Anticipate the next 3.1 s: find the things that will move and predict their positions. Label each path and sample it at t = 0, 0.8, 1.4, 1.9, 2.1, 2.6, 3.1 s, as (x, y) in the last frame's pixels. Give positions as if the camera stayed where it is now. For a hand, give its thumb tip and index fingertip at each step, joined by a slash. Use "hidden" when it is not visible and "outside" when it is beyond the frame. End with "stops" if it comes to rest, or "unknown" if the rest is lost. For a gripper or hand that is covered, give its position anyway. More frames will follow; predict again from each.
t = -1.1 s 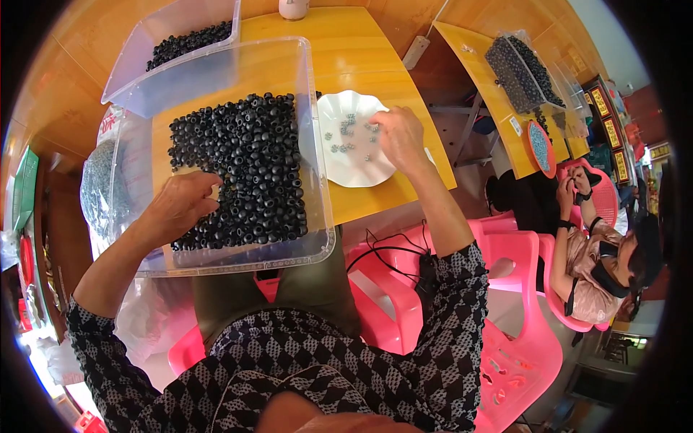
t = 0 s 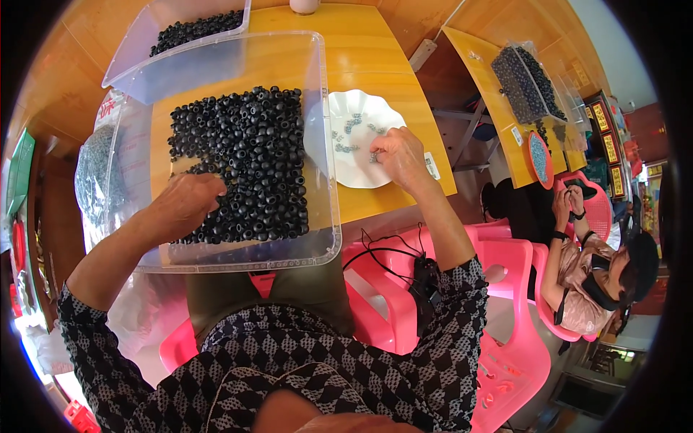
round black bead: hidden hidden hidden (196, 188) (203, 193) (186, 198) (186, 211)
tiny pale blue insert: hidden hidden hidden (226, 208) (210, 211) (210, 219) (214, 219)
left hand: (211, 205)/(218, 195) (220, 201)/(225, 197) (212, 172)/(219, 175) (184, 183)/(205, 182) (187, 189)/(207, 185) (171, 193)/(199, 191) (175, 214)/(191, 196)
right hand: (380, 152)/(375, 150) (394, 157)/(392, 144) (378, 177)/(379, 161) (232, 216)/(234, 199) (217, 221)/(217, 205) (218, 225)/(217, 212) (222, 228)/(220, 215)

